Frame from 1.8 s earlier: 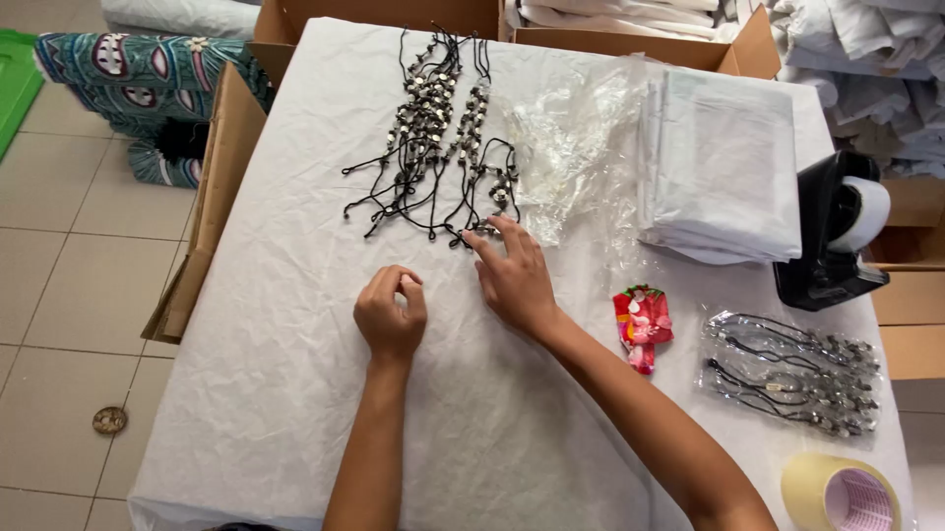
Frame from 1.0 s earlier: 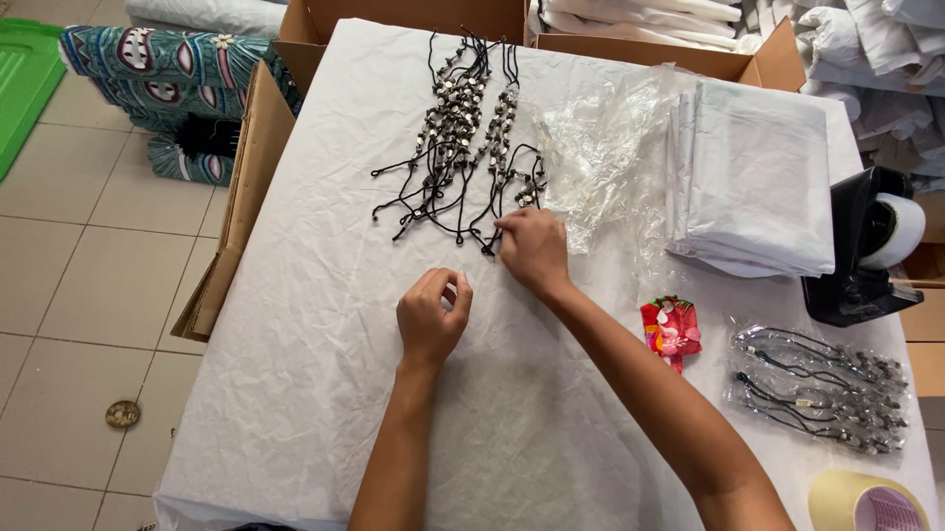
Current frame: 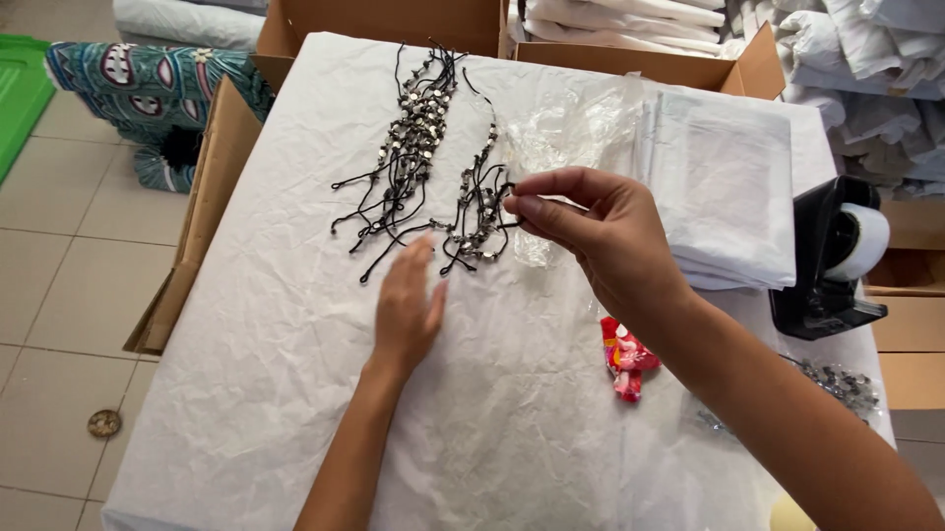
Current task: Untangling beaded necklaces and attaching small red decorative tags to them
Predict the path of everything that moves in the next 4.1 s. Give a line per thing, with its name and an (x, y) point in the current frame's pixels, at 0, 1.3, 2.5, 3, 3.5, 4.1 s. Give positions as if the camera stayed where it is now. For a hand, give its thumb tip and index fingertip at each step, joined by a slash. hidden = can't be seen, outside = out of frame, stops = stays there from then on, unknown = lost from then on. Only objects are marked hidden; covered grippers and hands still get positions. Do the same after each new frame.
black cord necklace with silver beads: (484, 218) (534, 337) (477, 377) (470, 380) stops
small red patterned cloth: (626, 357) (626, 357) (626, 357) (626, 357) (609, 345) (598, 377)
left hand: (444, 278)/(435, 246) (448, 158)/(451, 120) (403, 364)/(405, 360) (356, 360)/(357, 334) (352, 357)/(358, 343) (353, 349)/(340, 348)
right hand: (521, 208)/(523, 188) (622, 393)/(628, 375) (653, 407)/(653, 394) (641, 397)/(638, 377) (608, 372)/(603, 364) (605, 397)/(598, 379)

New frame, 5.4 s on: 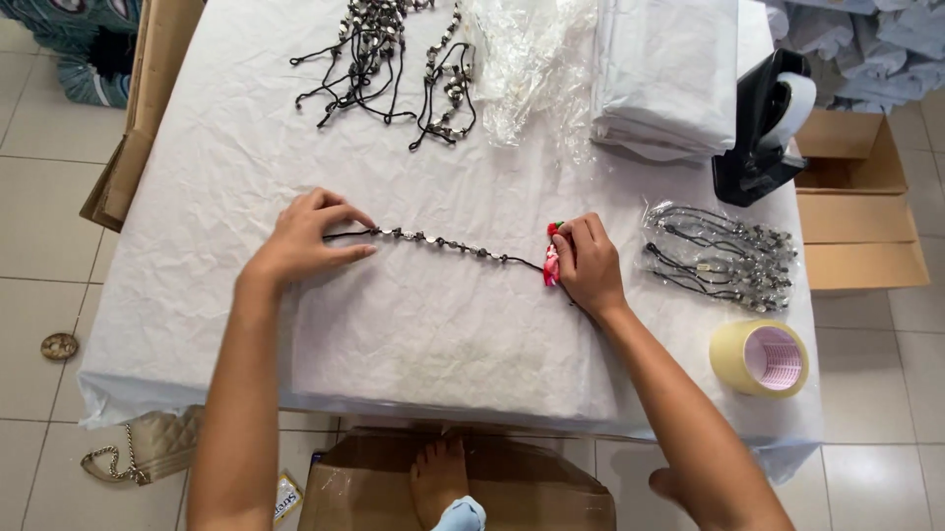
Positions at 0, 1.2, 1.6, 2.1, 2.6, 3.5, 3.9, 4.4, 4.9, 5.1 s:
black cord necklace with silver beads: (440, 242) (441, 244) (446, 236) (446, 243) (453, 226) (449, 208) stops
small red patterned cloth: (554, 255) (570, 253) (502, 277) (553, 278) (506, 246) (530, 235) (552, 230) (548, 237) (483, 230) (480, 233)
left hand: (369, 251)/(370, 224) (379, 248)/(372, 236) (434, 246)/(438, 228) (443, 246)/(445, 243) (453, 228)/(452, 224) (449, 213)/(453, 208) stops
right hand: (556, 235)/(560, 235) (580, 232)/(582, 233) (511, 260)/(514, 245) (565, 262)/(562, 259) (513, 225)/(511, 223) (540, 221)/(537, 216) (568, 219)/(566, 209) (561, 228)/(557, 220) (494, 218)/(487, 208) (491, 215)/(485, 212)

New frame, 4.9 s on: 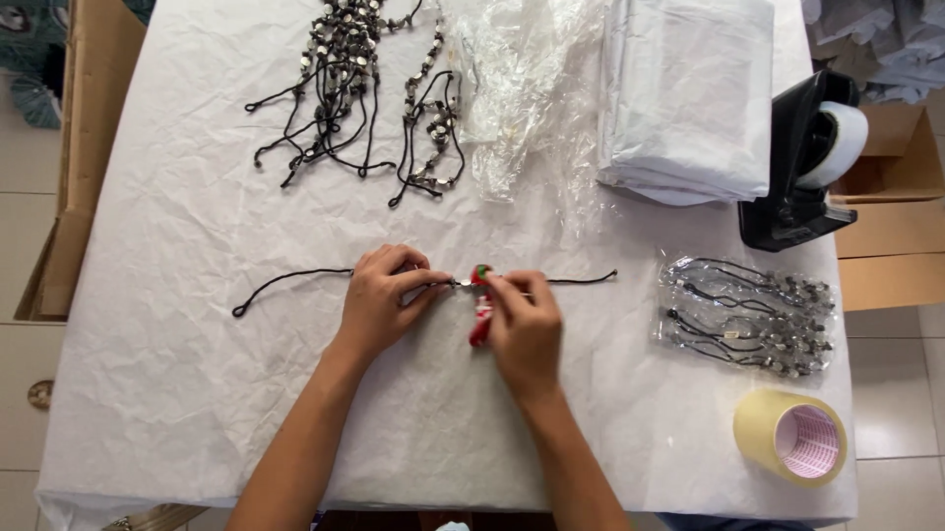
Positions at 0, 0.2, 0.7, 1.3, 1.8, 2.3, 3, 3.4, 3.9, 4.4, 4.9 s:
small red patterned cloth: (481, 305) (478, 306) (487, 304) (487, 310) (496, 306) (475, 307) (472, 310) (472, 314) (462, 310) (480, 310) (466, 308)
right hand: (493, 290)/(485, 280) (490, 285)/(482, 281) (506, 279)/(505, 282) (485, 277)/(485, 281) (496, 277)/(494, 278) (473, 287)/(478, 271) (469, 291)/(473, 277) (473, 289)/(476, 292) (459, 291)/(461, 281) (486, 285)/(491, 286) (462, 285)/(473, 290)

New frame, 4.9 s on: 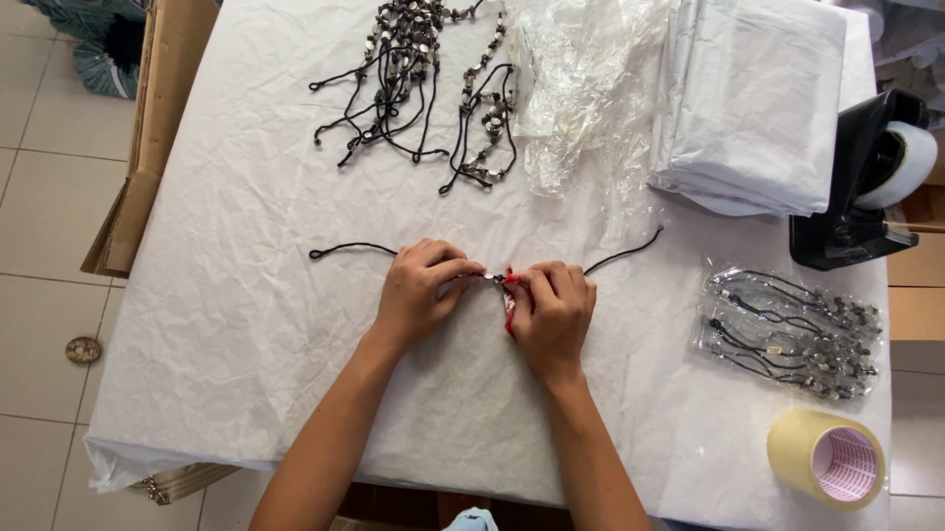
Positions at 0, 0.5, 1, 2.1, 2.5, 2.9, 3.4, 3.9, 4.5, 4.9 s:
right hand: (507, 278)/(517, 284) (523, 272)/(524, 268) (516, 280)/(516, 277) (512, 275)/(518, 280) (501, 283)/(514, 287) (517, 276)/(528, 283) (491, 288)/(502, 281) (496, 279)/(498, 258) (491, 287)/(502, 286) (502, 281)/(508, 267)

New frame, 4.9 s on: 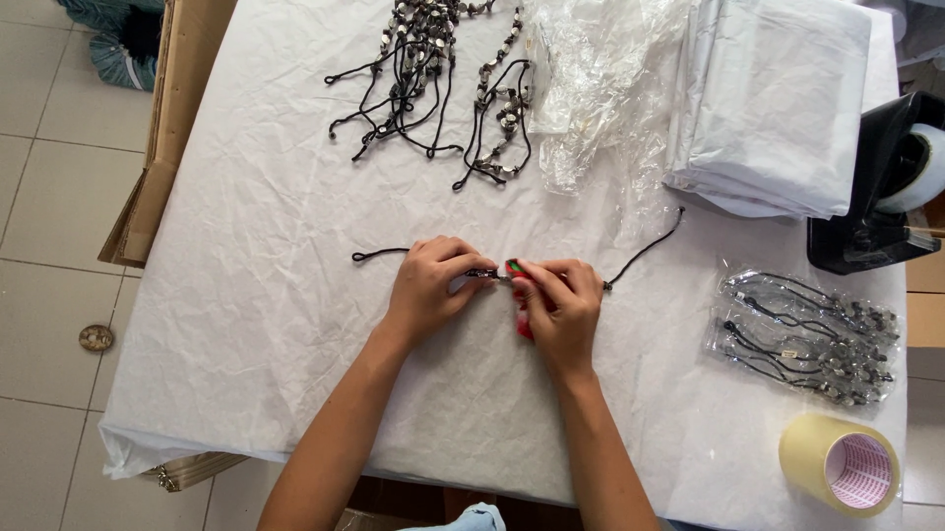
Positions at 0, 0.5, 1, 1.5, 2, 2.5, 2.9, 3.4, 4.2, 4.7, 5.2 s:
black cord necklace with silver beads: (511, 280) (513, 281) (511, 281) (516, 283) (521, 284) (520, 285) (520, 283) (526, 288) stops
small red patterned cloth: (521, 299) (522, 306) (518, 303) (509, 297) (517, 305) (520, 306) (527, 300) (524, 303) (520, 298) (507, 288) (501, 299)
left hand: (490, 280)/(490, 271) (491, 280)/(490, 271) (489, 279)/(489, 271) (487, 279)/(487, 274) (475, 276)/(474, 275) stops
right hand: (514, 278)/(521, 264) (511, 282)/(520, 280) (506, 285)/(519, 275) (505, 283)/(513, 260) (515, 281)/(522, 284) (511, 284)/(522, 287) (529, 273)/(532, 272) (500, 290)/(518, 283) (509, 285)/(518, 272) (509, 286)/(506, 277) (502, 294)/(505, 283)

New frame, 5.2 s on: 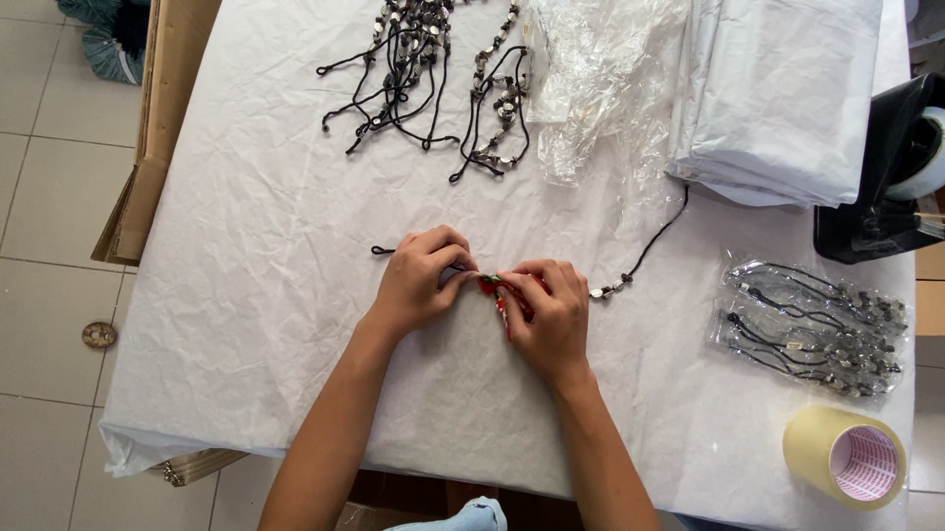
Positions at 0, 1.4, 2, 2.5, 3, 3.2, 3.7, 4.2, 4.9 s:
black cord necklace with silver beads: (527, 285) (529, 287) (537, 287) (543, 288) (547, 288) (547, 287) (552, 280) (550, 287) (556, 279)
small red patterned cloth: (499, 294) (510, 294) (489, 305) (497, 306) (497, 297) (488, 277) (483, 271) (507, 271) (496, 273)
left hand: (473, 272)/(468, 271) (475, 274)/(468, 274) (474, 277)/(470, 274) (477, 280)/(470, 279) (500, 292)/(507, 261) (472, 271)/(486, 268) (480, 278)/(480, 275) (507, 288)/(506, 275) (496, 278)/(486, 272)
right hand: (501, 288)/(503, 277) (505, 279)/(513, 282) (490, 283)/(497, 278) (505, 278)/(505, 283) (525, 275)/(508, 265) (525, 302)/(527, 279) (552, 279)/(555, 283) (540, 282)/(542, 287) (562, 275)/(559, 281)

